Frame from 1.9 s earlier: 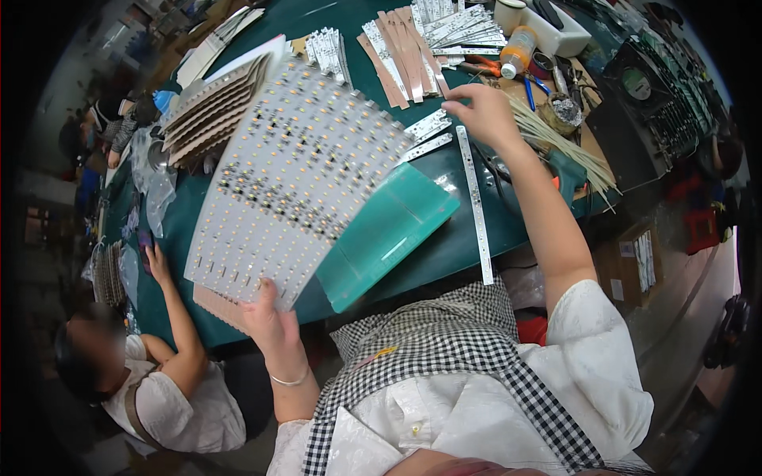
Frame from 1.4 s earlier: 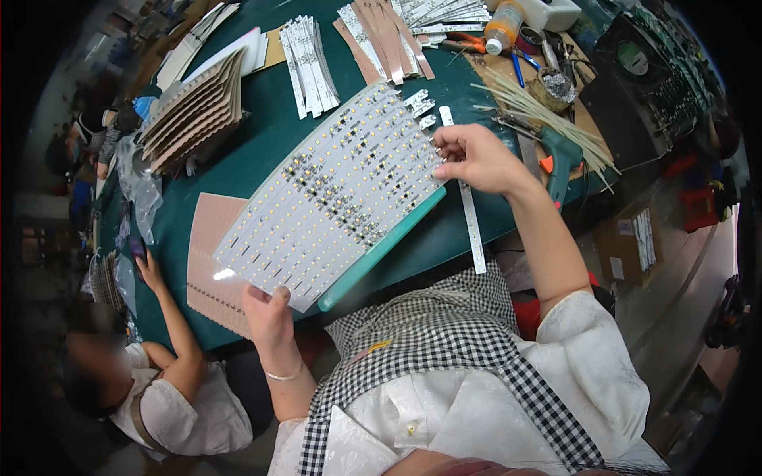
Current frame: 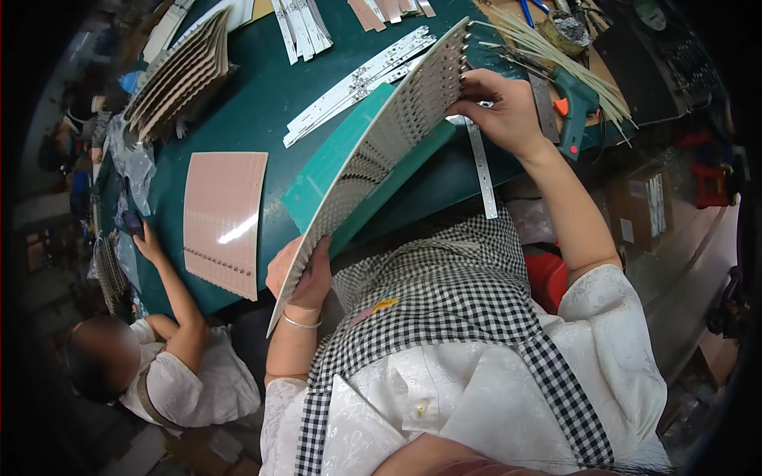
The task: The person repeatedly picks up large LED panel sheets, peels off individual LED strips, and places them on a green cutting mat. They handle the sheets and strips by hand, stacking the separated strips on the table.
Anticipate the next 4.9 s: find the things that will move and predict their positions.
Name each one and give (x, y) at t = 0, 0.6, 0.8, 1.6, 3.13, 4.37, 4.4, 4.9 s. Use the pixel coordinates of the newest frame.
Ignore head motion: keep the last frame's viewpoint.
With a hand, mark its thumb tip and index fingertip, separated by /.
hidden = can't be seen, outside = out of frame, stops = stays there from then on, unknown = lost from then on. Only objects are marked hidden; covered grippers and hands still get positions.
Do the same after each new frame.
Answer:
LED strip panel with pink back: (375, 161) (396, 187) (385, 179) (222, 178) (233, 195) stops
narrow LED panel section: hidden hidden hidden (361, 179) (384, 169) (366, 163) (370, 163) (374, 165)
left hand: (321, 235)/(312, 229) (319, 233)/(317, 220) (314, 224)/(310, 210) (217, 240)/(215, 230) (334, 221)/(334, 212) (306, 225)/(304, 211) (313, 224)/(311, 210) (328, 220)/(322, 202)
right hand: (455, 102)/(453, 83) (448, 109)/(433, 93) (441, 114)/(414, 84) (435, 112)/(421, 92) (453, 105)/(442, 105) (432, 77)/(414, 64) (437, 91)/(419, 78) (435, 107)/(424, 95)

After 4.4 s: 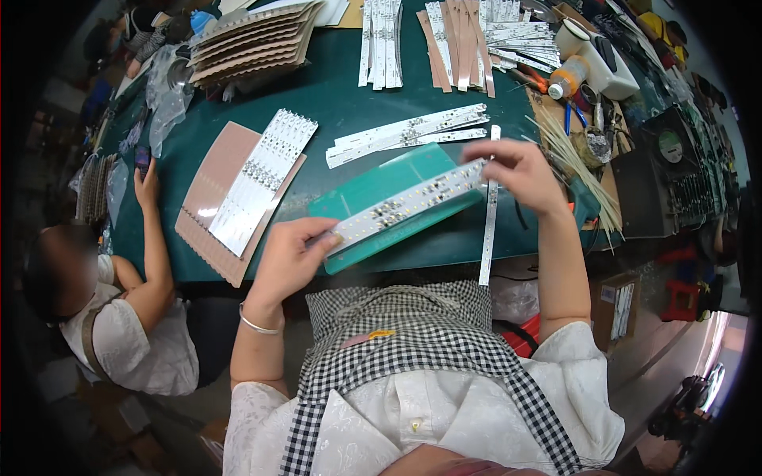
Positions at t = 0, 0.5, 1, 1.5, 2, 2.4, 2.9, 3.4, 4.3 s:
LED strip panel with pink back: (262, 180) (262, 180) (262, 180) (262, 180) (262, 180) (263, 176) (267, 177) (316, 170) (387, 192)
narrow LED panel section: (405, 203) (405, 206) (409, 211) (417, 209) (407, 186) (407, 128) hidden hidden hidden
left hand: (332, 237)/(333, 224) (346, 239)/(347, 221) (348, 242)/(351, 229) (346, 246)/(360, 232) (288, 240)/(270, 216) (243, 252)/(230, 238) (249, 252)/(227, 241) (254, 239)/(230, 214) (322, 233)/(318, 214)
right hand: (480, 165)/(469, 149) (471, 178)/(466, 164) (476, 182)/(476, 171) (484, 179)/(480, 174) (502, 148)/(493, 138) (486, 104)/(488, 95) (318, 119)/(320, 105) (393, 109)/(390, 96) (484, 171)/(481, 147)

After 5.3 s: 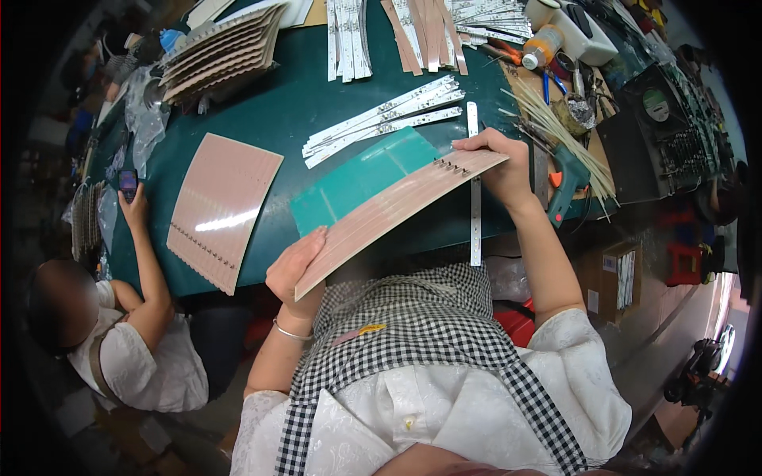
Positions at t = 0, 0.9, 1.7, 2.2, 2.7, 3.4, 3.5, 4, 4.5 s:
LED strip panel with pink back: (399, 212) (359, 194) (368, 195) (372, 199) (395, 225) (311, 159) (341, 182) (385, 203) (367, 195)
left hand: (324, 246)/(322, 239) (314, 258)/(289, 230) (314, 243)/(303, 233) (321, 248)/(314, 244) (323, 260)/(327, 258) (265, 235)/(246, 216) (285, 245)/(265, 224) (308, 238)/(285, 202) (311, 237)/(295, 217)
right hand: (465, 150)/(466, 139) (451, 158)/(441, 114) (457, 159)/(459, 138) (463, 160)/(459, 140) (463, 156)/(462, 142) (455, 95)/(454, 85) (456, 125)/(445, 105) (451, 148)/(447, 124) (452, 153)/(450, 125)

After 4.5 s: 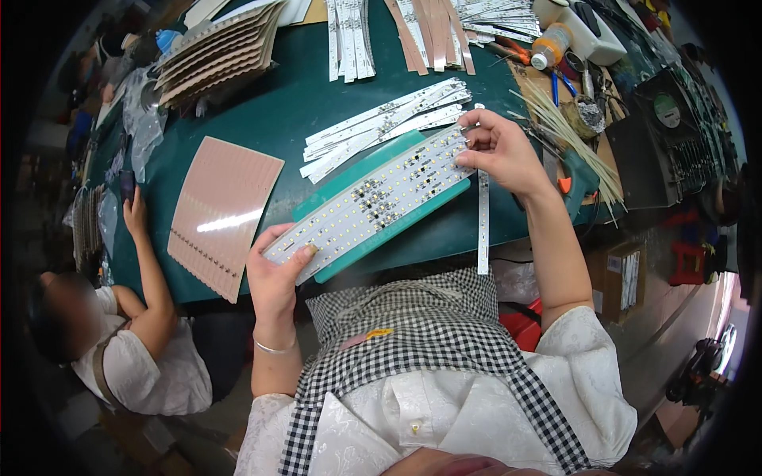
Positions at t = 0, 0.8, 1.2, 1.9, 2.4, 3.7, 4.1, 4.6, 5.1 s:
LED strip panel with pink back: (371, 203) (383, 209) (393, 219) (379, 202) (394, 222) (374, 211) (385, 216) (274, 164) (382, 211)
left hand: (314, 247)/(297, 226) (321, 259)/(316, 249) (325, 262)/(323, 255) (323, 258)/(314, 246) (319, 262)/(318, 260) (312, 256)/(306, 248) (312, 261)/(310, 255) (244, 268)/(243, 265) (319, 256)/(312, 249)
right hand: (460, 158)/(458, 129) (467, 162)/(471, 143) (474, 160)/(475, 151) (455, 170)/(459, 153) (467, 166)/(463, 153) (467, 164)/(455, 138) (474, 158)/(464, 148) (464, 92)/(461, 85) (456, 167)/(446, 145)

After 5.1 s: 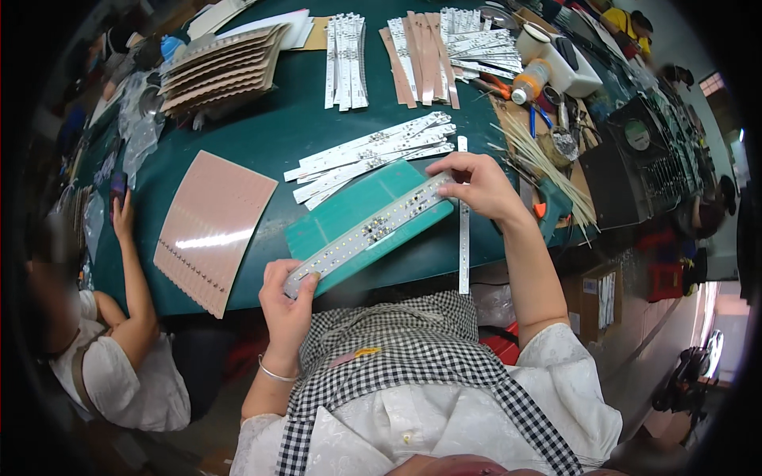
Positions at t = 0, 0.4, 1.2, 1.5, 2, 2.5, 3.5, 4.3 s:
LED strip panel with pink back: (371, 232) (367, 232) (383, 233) (220, 143) (416, 141) (343, 238) (355, 249) (365, 251)
left hand: (310, 273)/(302, 266) (304, 275)/(301, 260) (305, 277)/(307, 271) (231, 265)/(231, 258) (349, 263)/(355, 245) (271, 281)/(258, 256) (300, 282)/(303, 270) (312, 293)/(308, 283)
right hand: (440, 194)/(432, 173) (445, 193)/(436, 179) (455, 190)/(453, 180) (451, 146)/(449, 142) (378, 233)/(374, 202) (430, 202)/(406, 198) (418, 210)/(405, 207) (425, 230)/(420, 212)

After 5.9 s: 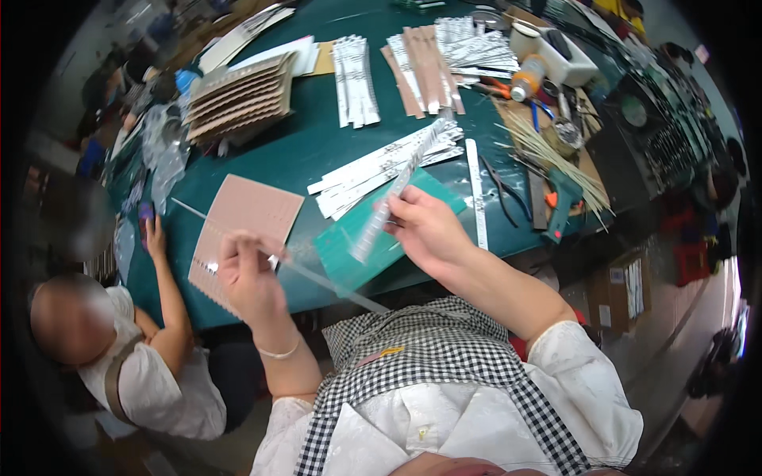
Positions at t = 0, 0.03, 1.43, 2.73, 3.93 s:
LED strip panel with pink back: (399, 188) (385, 198) hidden hidden hidden
LED strip panel with pink back: (248, 228) (248, 228) (248, 228) (212, 259) (324, 182)
left hand: (241, 234)/(258, 236) (236, 240)/(252, 241) (253, 297)/(240, 286) (216, 330)/(203, 322) (302, 262)/(298, 248)
right hand: (389, 202)/(386, 201) (385, 194)/(382, 195) (489, 166)/(486, 158) (255, 183)/(250, 185) (446, 173)/(446, 141)

